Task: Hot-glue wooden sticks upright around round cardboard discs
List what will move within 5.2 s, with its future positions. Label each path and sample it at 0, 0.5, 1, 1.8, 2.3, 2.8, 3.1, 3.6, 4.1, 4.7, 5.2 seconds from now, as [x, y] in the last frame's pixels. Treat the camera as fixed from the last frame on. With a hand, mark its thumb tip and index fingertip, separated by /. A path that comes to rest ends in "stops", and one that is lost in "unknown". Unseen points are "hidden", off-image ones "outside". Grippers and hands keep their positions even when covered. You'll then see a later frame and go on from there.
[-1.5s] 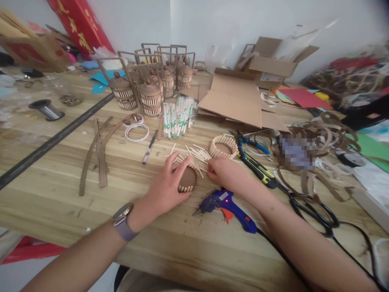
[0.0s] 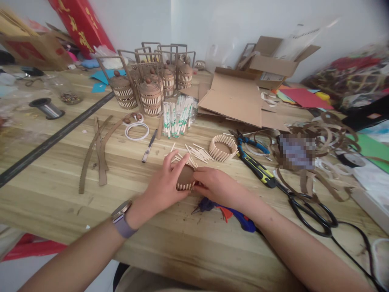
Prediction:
blue hot glue gun: [224, 208] [224, 208] [224, 208] [231, 194] [240, 186] [232, 191] [229, 193] [225, 195] stops
right hand: [195, 185]/[196, 189] [193, 185]/[194, 188] [203, 182]/[203, 178] [243, 211]/[241, 202] [229, 199]/[227, 203] [220, 201]/[220, 199] [221, 201]/[219, 199] [218, 201]/[217, 200] stops

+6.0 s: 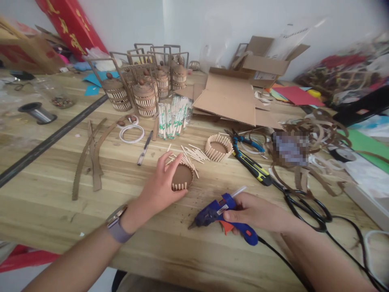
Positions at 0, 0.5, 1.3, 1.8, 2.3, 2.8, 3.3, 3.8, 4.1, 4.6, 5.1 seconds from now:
blue hot glue gun: [221, 213] [221, 210] [221, 210] [221, 210] [221, 210] [221, 210] [221, 206] [224, 192] [232, 185] [223, 194] [221, 195]
short wooden stick: [196, 173] [196, 173] [196, 180] [190, 186] [189, 186] stops
right hand: [221, 216]/[225, 226] [208, 177]/[212, 178] [200, 182]/[196, 183] [193, 187]/[192, 191] [191, 186]/[191, 191] [193, 184]/[192, 179] [233, 217]/[238, 214] [233, 205]/[232, 201] [228, 199]/[226, 200] [217, 202]/[213, 199] [215, 201]/[211, 199]

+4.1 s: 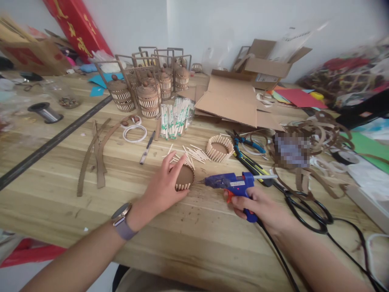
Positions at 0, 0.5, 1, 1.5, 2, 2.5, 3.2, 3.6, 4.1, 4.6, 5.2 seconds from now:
blue hot glue gun: [232, 185] [224, 194] [221, 194] [221, 193] [226, 188] [222, 202] stops
short wooden stick: hidden hidden hidden hidden hidden [196, 157] [195, 157] [200, 179] [200, 176] [202, 178] [190, 186]
right hand: [228, 198]/[227, 200] [217, 201]/[214, 199] [215, 201]/[212, 199] [215, 201]/[212, 198] [218, 193]/[214, 192] [216, 206]/[227, 221] [196, 163]/[192, 159] [203, 164]/[198, 164] [206, 174]/[200, 171] [207, 177]/[201, 178] [194, 187]/[190, 188]

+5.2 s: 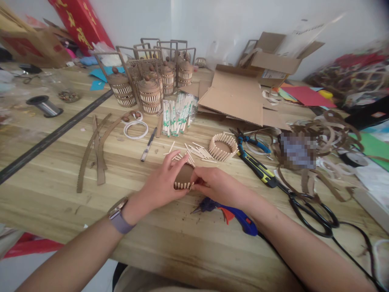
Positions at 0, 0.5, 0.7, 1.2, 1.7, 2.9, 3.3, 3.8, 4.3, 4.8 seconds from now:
blue hot glue gun: [224, 208] [224, 208] [224, 208] [224, 208] [224, 208] [224, 208] [224, 208] [224, 208] [227, 198] [242, 190]
short wooden stick: [192, 185] [191, 186] [191, 186] [191, 186] [190, 186] [194, 186] [194, 184] [200, 180] [204, 181] [204, 181]
right hand: [196, 186]/[192, 187] [196, 185]/[193, 189] [195, 184]/[193, 188] [194, 184]/[193, 188] [194, 184]/[192, 188] [207, 187]/[208, 184] [197, 182]/[197, 184] [203, 181]/[203, 178] [238, 212]/[240, 209] [233, 202]/[230, 206]

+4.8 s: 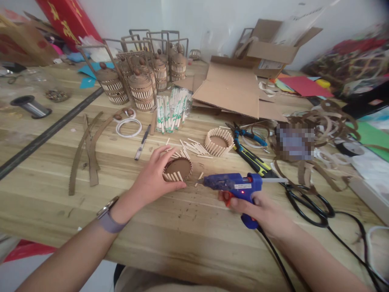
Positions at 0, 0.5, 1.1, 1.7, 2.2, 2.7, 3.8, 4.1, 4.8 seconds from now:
blue hot glue gun: [235, 186] [229, 188] [223, 190] [223, 190] [226, 187] [224, 206] [224, 211] stops
short wooden stick: [180, 177] [181, 177] [182, 177] [182, 178] [182, 179] [182, 178] [186, 183] stops
short wooden stick: [199, 178] [199, 178] [199, 178] [199, 178] [199, 178] [199, 178] [194, 184] [190, 185] [188, 185]
left hand: [185, 183]/[178, 149] [185, 184]/[179, 150] [185, 184]/[179, 150] [185, 184]/[179, 151] [185, 186]/[179, 151] [185, 185]/[179, 151] [185, 188]/[185, 155] stops

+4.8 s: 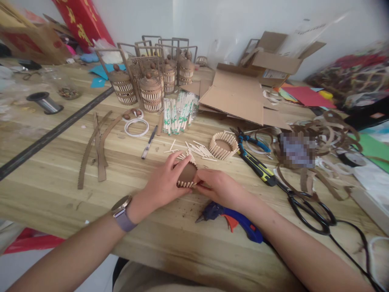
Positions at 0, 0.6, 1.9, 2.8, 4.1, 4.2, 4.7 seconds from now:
blue hot glue gun: [227, 213] [227, 213] [234, 187] [229, 194] [227, 194] stops
left hand: [188, 188]/[193, 156] [188, 186]/[193, 158] [185, 184]/[189, 151] stops
right hand: [196, 186]/[197, 189] [194, 185]/[196, 188] [242, 206]/[246, 201] [220, 199]/[216, 199] [218, 198]/[213, 195] stops

